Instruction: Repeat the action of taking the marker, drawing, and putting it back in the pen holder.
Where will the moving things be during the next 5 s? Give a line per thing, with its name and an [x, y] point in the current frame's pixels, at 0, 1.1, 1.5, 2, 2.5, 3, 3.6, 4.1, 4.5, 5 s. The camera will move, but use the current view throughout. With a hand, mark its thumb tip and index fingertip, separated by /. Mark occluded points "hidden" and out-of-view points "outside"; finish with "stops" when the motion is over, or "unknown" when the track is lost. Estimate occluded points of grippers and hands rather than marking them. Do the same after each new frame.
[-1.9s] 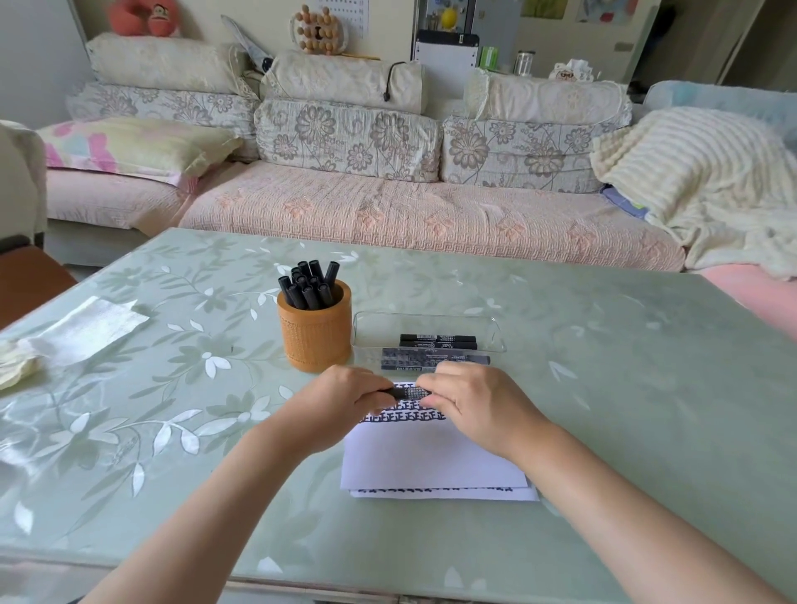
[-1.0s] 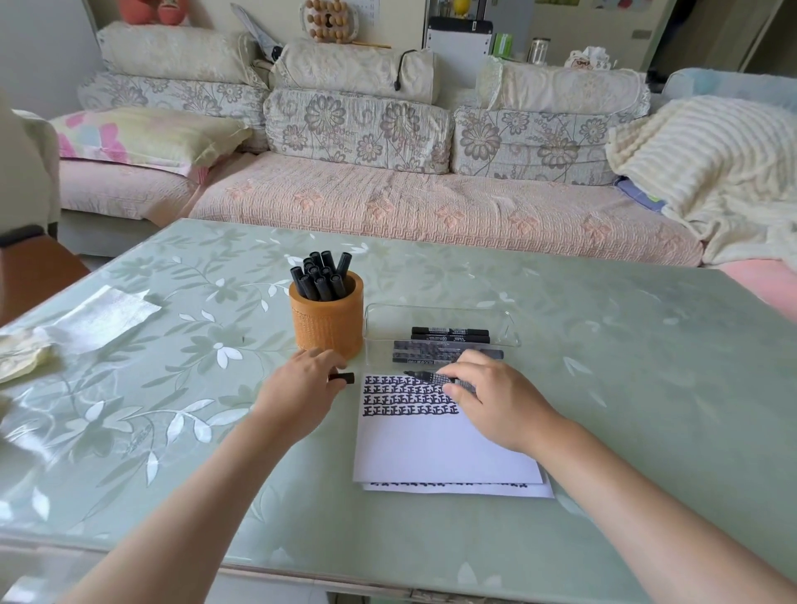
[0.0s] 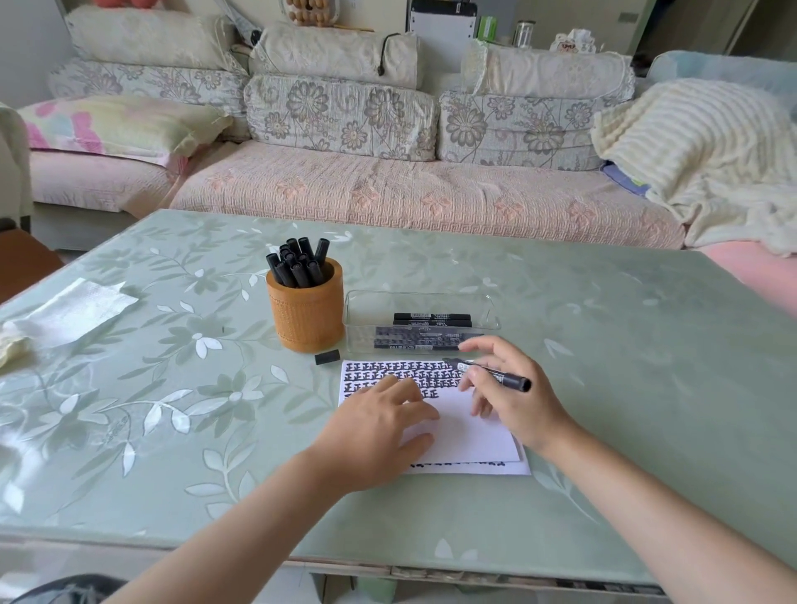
black marker: [491, 374] [484, 387] [485, 389] [484, 392] [469, 368] [404, 350] [399, 359] [389, 362] [387, 362] [380, 330]
black marker cap: [327, 357] [327, 357] [327, 357] [327, 357] [327, 357] [324, 360] [325, 355] [344, 364] [344, 364] [343, 323]
left hand: [434, 431]/[436, 417] [433, 432]/[437, 413] [433, 432]/[437, 411] [433, 431]/[437, 410] [377, 375]/[384, 365] [329, 365]/[331, 361] [329, 358]/[336, 352] [352, 367]/[362, 365] [349, 362]/[356, 360] [336, 309]/[340, 294]
right hand: [468, 370]/[461, 360] [453, 387]/[472, 391] [456, 392]/[472, 393] [453, 394]/[471, 396] [449, 365]/[431, 357] [408, 360]/[398, 367] [399, 361]/[388, 353] [388, 367]/[377, 358] [372, 367]/[371, 361] [372, 333]/[356, 320]

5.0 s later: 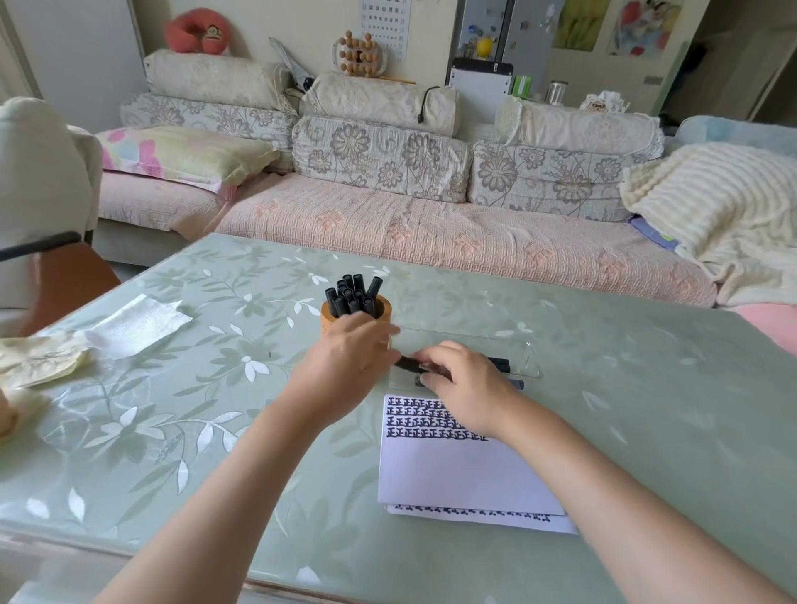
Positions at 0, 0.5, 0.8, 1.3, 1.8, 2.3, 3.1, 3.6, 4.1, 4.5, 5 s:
black marker: [430, 370] [404, 274] [377, 291] hidden hidden hidden hidden hidden hidden hidden hidden
black marker cap: [407, 364] [419, 245] [372, 272] hidden hidden hidden hidden hidden hidden hidden hidden
black marker: hidden hidden hidden hidden hidden [445, 360] [424, 348] [457, 353] [462, 395] [466, 418] [462, 413]
black marker cap: hidden hidden hidden hidden hidden hidden hidden hidden [429, 391] [442, 415] [446, 411]
left hand: [394, 347]/[398, 333] [357, 314]/[332, 272] [371, 312]/[342, 269] [367, 305]/[353, 268] [363, 304]/[345, 266] [419, 408]/[408, 378] [416, 443]/[402, 386] [415, 374]/[409, 345] [434, 394]/[437, 388] [446, 423]/[452, 411] [444, 411]/[439, 415]
right hand: [423, 372]/[407, 358] [405, 273]/[405, 269] [374, 297]/[376, 293] [376, 291]/[369, 274] [397, 306]/[387, 291] [446, 353]/[436, 354] [418, 348]/[416, 338] [494, 346]/[479, 344] [485, 396]/[474, 388] [464, 417]/[463, 422] [468, 418]/[468, 413]

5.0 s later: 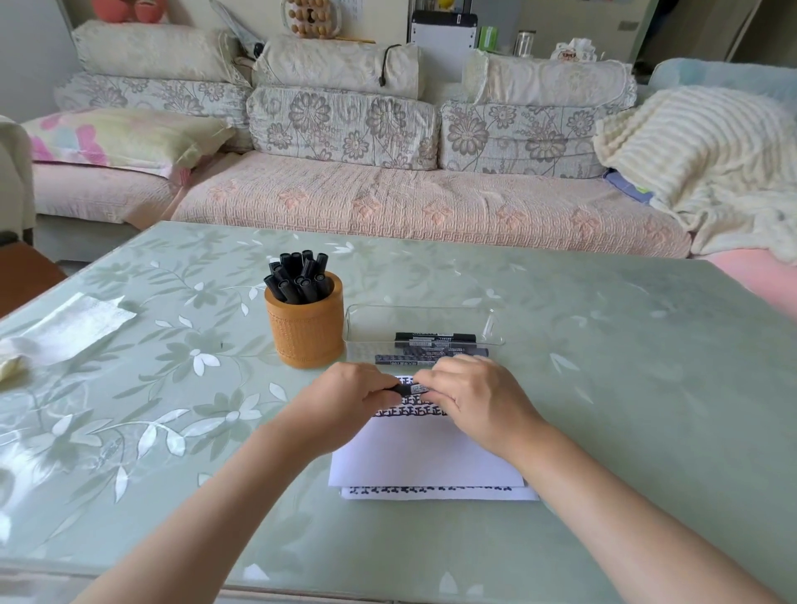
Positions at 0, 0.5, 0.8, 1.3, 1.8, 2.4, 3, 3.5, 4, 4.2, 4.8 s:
black marker: [418, 390] [419, 388] [423, 393] [435, 390] [463, 378] [499, 399] [497, 409] [502, 409] [499, 411] [504, 407] [460, 368]
black marker cap: [400, 390] [398, 389] [367, 379] [328, 374] [332, 375] [337, 376] [337, 376] [337, 376] [337, 376] [337, 376] [326, 379]
left hand: [398, 390]/[395, 394] [391, 384]/[390, 397] [372, 383]/[376, 380] [326, 374]/[325, 367] [384, 385]/[389, 381] [446, 454]/[448, 438] [445, 453]/[447, 436] [445, 453]/[447, 434] [444, 452]/[447, 433] [444, 454]/[448, 435] [353, 376]/[363, 364]
right hand: [424, 395]/[425, 389] [421, 392]/[421, 387] [429, 388]/[442, 411] [436, 390]/[425, 384] [494, 391]/[441, 369] [468, 403]/[474, 401] [465, 408]/[485, 411] [471, 410]/[488, 412] [467, 413]/[484, 414] [473, 412]/[489, 412] [435, 375]/[425, 366]

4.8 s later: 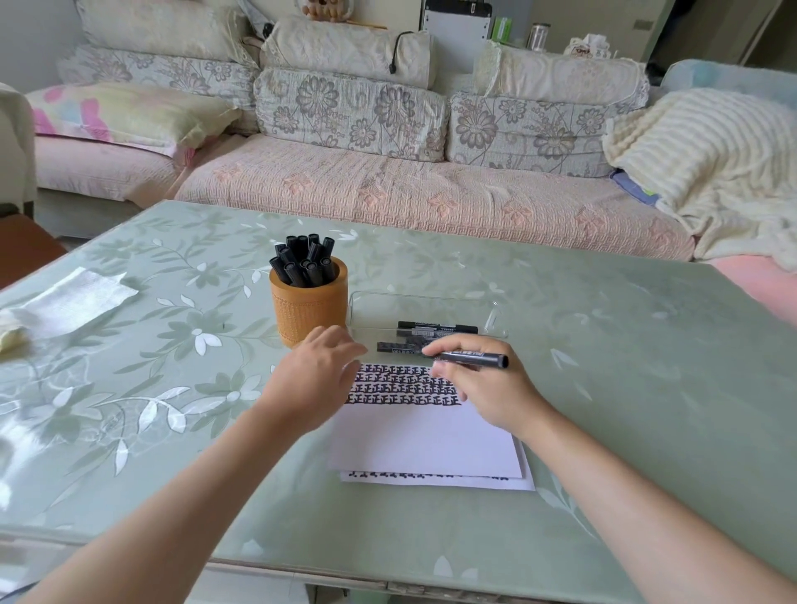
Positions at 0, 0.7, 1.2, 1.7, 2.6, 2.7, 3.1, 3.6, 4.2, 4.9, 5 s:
black marker: [463, 357] [421, 367] [405, 358] [397, 365] [371, 330] [373, 312] [348, 239] [335, 255] hidden hidden hidden
black marker cap: [329, 363] [317, 367] [341, 357] [365, 364] [341, 319] [354, 282] [360, 206] [331, 238] hidden hidden hidden
left hand: [355, 361]/[366, 350] [325, 364]/[317, 348] [345, 362]/[349, 354] [361, 365]/[369, 363] [321, 307]/[324, 287] [301, 287]/[296, 259] [299, 283]/[272, 235] [304, 269]/[284, 231] [313, 274]/[291, 231] [370, 391]/[365, 350] [372, 406]/[366, 351]
right hand: [438, 363]/[428, 354] [418, 360]/[412, 358] [407, 359]/[394, 348] [393, 374]/[385, 353] [365, 335]/[355, 321] [368, 311]/[362, 305] [350, 233]/[346, 218] [332, 250]/[331, 261] [343, 275]/[315, 228] [389, 329]/[383, 326] [380, 338]/[378, 334]

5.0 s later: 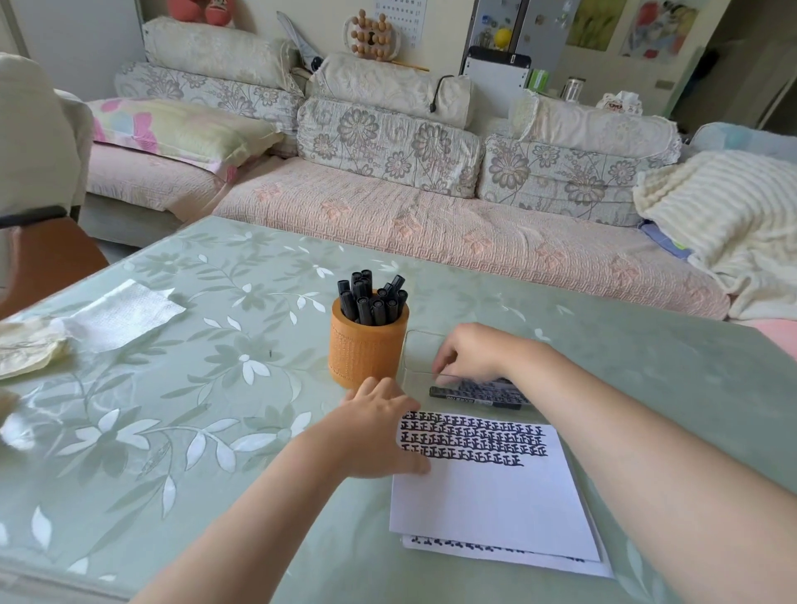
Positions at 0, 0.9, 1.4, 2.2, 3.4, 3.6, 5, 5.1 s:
black marker: hidden [469, 329] [487, 387] [516, 457] [504, 440] [529, 435] [580, 457] [581, 460]
black marker cap: hidden hidden [451, 400] [512, 460] [500, 440] [451, 427] [396, 400] [396, 400]
left hand: [433, 459]/[423, 396] [433, 440]/[424, 386] [443, 403]/[453, 380] [502, 451]/[509, 449] [485, 433]/[478, 438] [439, 420]/[443, 429] [530, 518]/[524, 494] [531, 516]/[525, 492]
right hand: [437, 382]/[433, 378] [499, 336]/[506, 332] [543, 382]/[509, 376] [524, 458]/[516, 466] [508, 444]/[521, 464] [524, 440]/[516, 428] [542, 455]/[557, 464] [541, 456]/[562, 464]

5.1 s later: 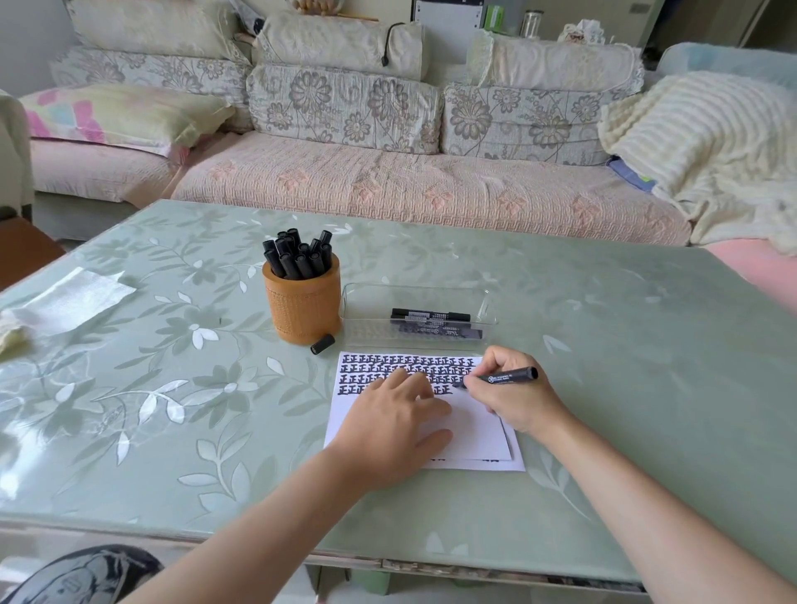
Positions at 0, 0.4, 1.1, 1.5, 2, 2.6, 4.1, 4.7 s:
black marker: [499, 379] [497, 382] [500, 382] [501, 384] [478, 359] [433, 376] [389, 360] [368, 235]
black marker cap: [323, 344] [323, 344] [323, 344] [323, 344] [323, 344] [316, 352] [361, 358] [376, 201]
left hand: [450, 429]/[449, 412] [450, 428]/[448, 408] [449, 427]/[447, 408] [449, 428]/[449, 408] [387, 362]/[390, 349] [318, 350]/[310, 343] [358, 355]/[367, 357] [294, 257]/[262, 209]
right hand: [467, 381]/[481, 384] [466, 382]/[486, 385] [469, 382]/[487, 386] [472, 385]/[489, 386] [450, 363]/[444, 354] [426, 360]/[406, 369] [385, 361]/[392, 377] [368, 233]/[368, 227]

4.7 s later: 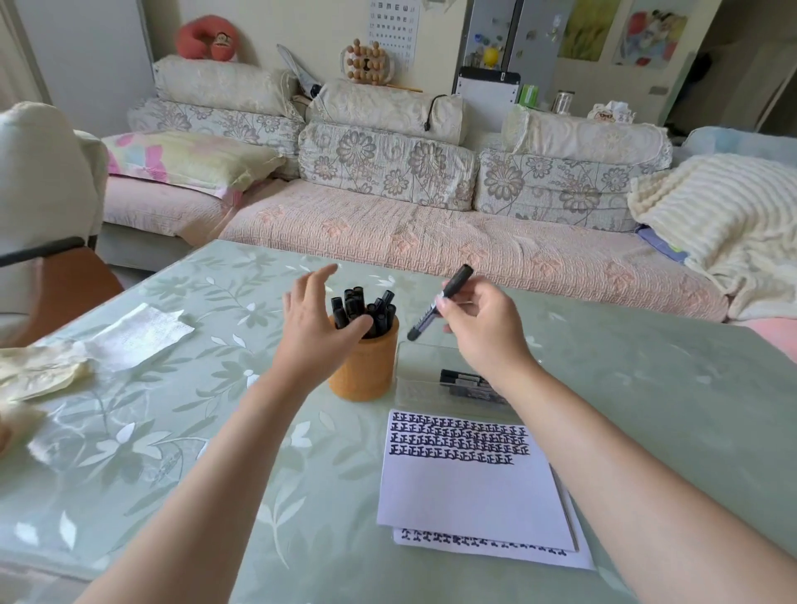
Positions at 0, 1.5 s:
left hand: [365, 318]/[339, 269] [389, 312]/[371, 274]
right hand: [440, 300]/[441, 295] [395, 289]/[374, 302]

